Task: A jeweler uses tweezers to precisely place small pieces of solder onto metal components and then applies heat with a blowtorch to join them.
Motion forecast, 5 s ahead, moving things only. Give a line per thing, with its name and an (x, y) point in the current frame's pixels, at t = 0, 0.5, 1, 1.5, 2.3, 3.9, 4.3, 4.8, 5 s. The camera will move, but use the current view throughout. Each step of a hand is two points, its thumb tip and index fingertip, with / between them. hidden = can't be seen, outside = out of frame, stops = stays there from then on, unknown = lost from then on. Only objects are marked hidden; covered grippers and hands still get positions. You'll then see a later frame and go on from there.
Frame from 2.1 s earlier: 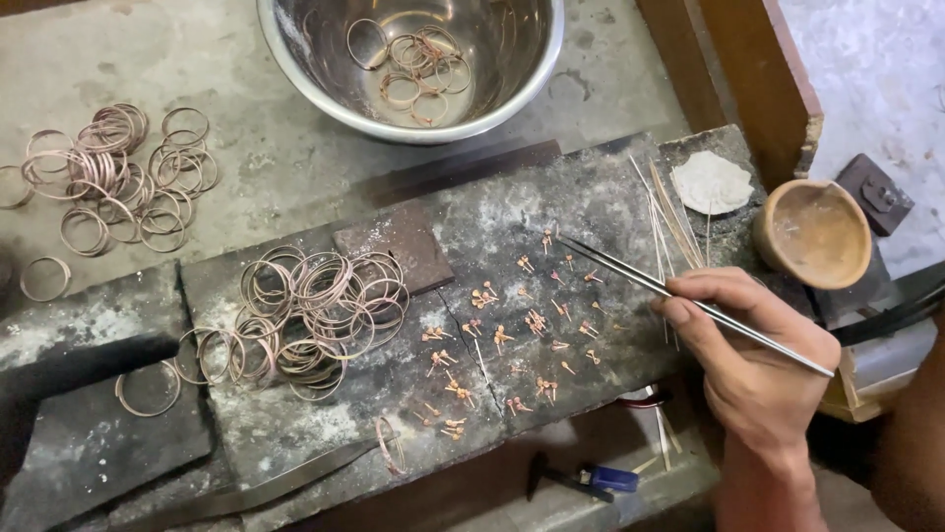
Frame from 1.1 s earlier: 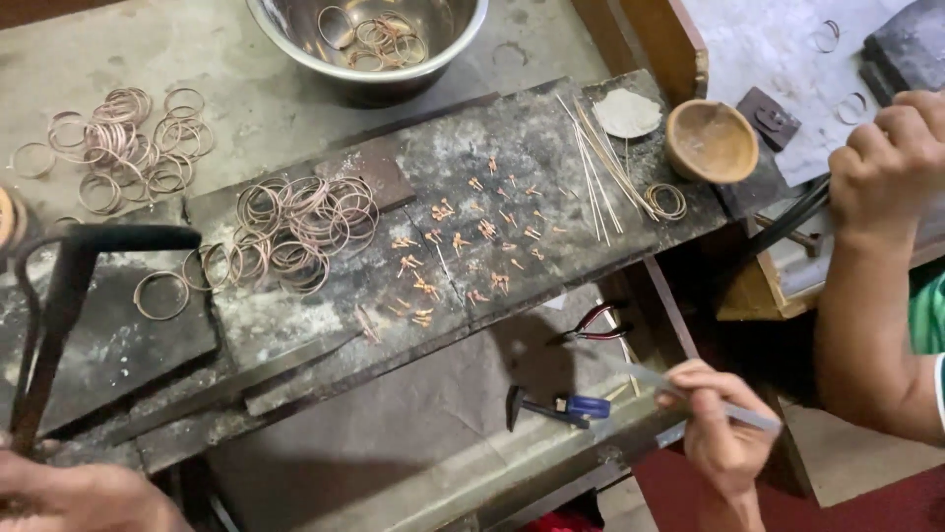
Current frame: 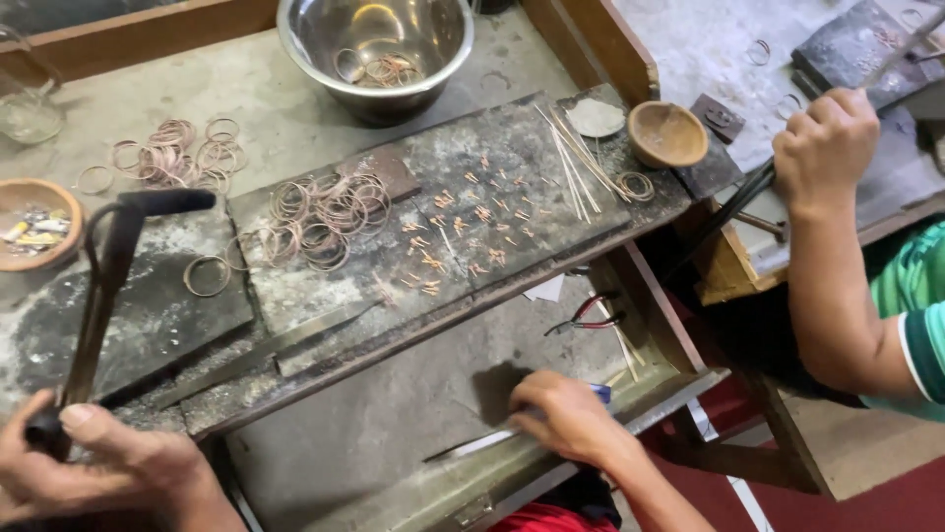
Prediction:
long steel tweezers: (475, 443) (475, 443) (475, 443) (475, 443) (475, 443) (475, 443) (475, 443) (475, 443) (450, 413)
blowtorch with black nozzle: (103, 296) (148, 271) hidden hidden (179, 304) hidden (231, 341) (173, 335) (181, 347)
blue lighter: (598, 393) (572, 391) (676, 224) (712, 262) hidden (449, 253) (570, 349) (584, 388) (584, 388)
small bunch of metal rings: (633, 186) (633, 186) (633, 186) (657, 218) (334, 494) stops
left hand: (65, 413)/(44, 398) (89, 371)/(58, 360) unknown
right hand: (513, 421)/(516, 410) (565, 403)/(571, 387) (682, 194)/(673, 171) (799, 139)/(799, 146) (368, 483)/(338, 477) (456, 236)/(451, 308) (547, 351)/(566, 344) (498, 423)/(491, 423) (487, 430)/(492, 418)

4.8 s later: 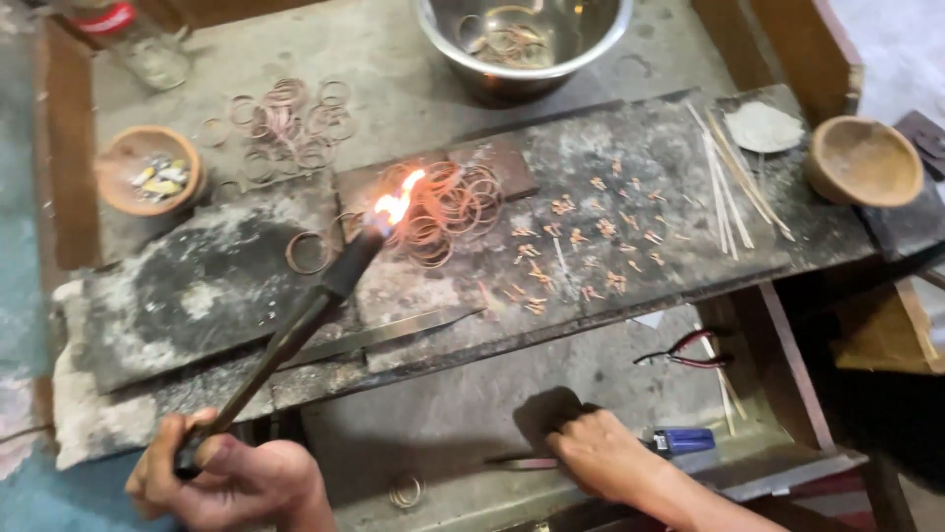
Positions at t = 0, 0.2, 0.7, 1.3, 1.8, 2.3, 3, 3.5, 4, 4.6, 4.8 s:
long steel tweezers: (532, 463) (528, 448) (545, 452) (598, 306) (627, 328) (624, 351) (582, 333) (556, 363) (566, 333) (570, 333) (605, 321)
blowtorch with black nozzle: (283, 343) (288, 353) (295, 357) (306, 364) (308, 361) (300, 367) (312, 356) (315, 372) (304, 369) (292, 370) (287, 374)
left hand: (205, 452)/(174, 421) (194, 455)/(156, 420) (186, 453)/(177, 417) (198, 441)/(160, 409) (196, 439)/(174, 406) (189, 454)/(165, 412) (200, 450)/(173, 406) (194, 460)/(147, 432) (178, 467)/(152, 425) (166, 467)/(135, 422) (163, 471)/(128, 423)
right hand: (570, 454)/(562, 453) (563, 467)/(570, 456) (540, 455)/(550, 449) (603, 306)/(607, 288) (624, 314)/(633, 297) (621, 327)/(626, 309) (589, 326)/(591, 312) (566, 339)/(575, 332) (562, 311)/(569, 307) (573, 318)/(579, 311) (609, 319)/(622, 297)

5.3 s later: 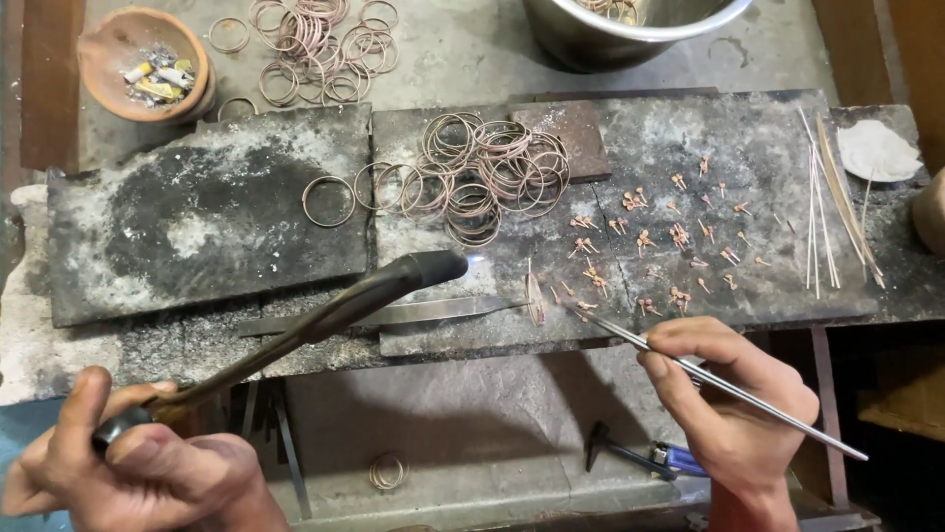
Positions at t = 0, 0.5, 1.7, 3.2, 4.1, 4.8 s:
long steel tweezers: (715, 381) (712, 368) (728, 345) (752, 291) (706, 260) (711, 282)
right hand: (650, 356)/(660, 346) (642, 353)/(654, 336) (647, 348)/(650, 327) (676, 327)/(665, 298) (658, 302)/(636, 281) (657, 320)/(638, 290)

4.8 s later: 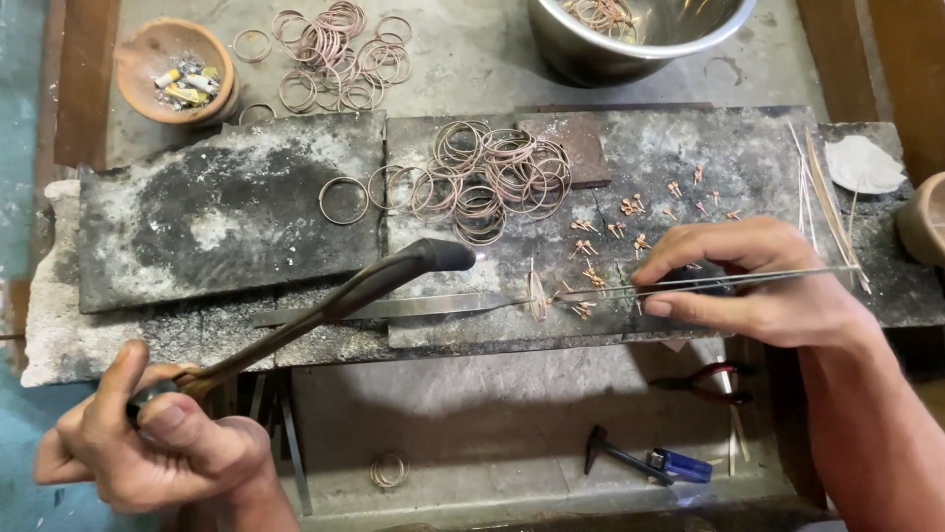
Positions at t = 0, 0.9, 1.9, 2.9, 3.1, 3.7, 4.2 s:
long steel tweezers: (706, 281) (664, 401) (659, 406) (658, 404) (659, 402) (661, 400) (661, 410)
blowtorch with black nozzle: (303, 324) (305, 326) (397, 345) (390, 347) (386, 348) (389, 350) (398, 360)
left hand: (153, 403)/(129, 349) (158, 401)/(138, 347) (245, 410)/(196, 340) (242, 418)/(188, 342) (225, 420)/(181, 344) (227, 423)/(176, 348) (239, 428)/(180, 361)
right hand: (655, 317)/(638, 289) (609, 365)/(611, 351) (611, 370)/(617, 357) stops

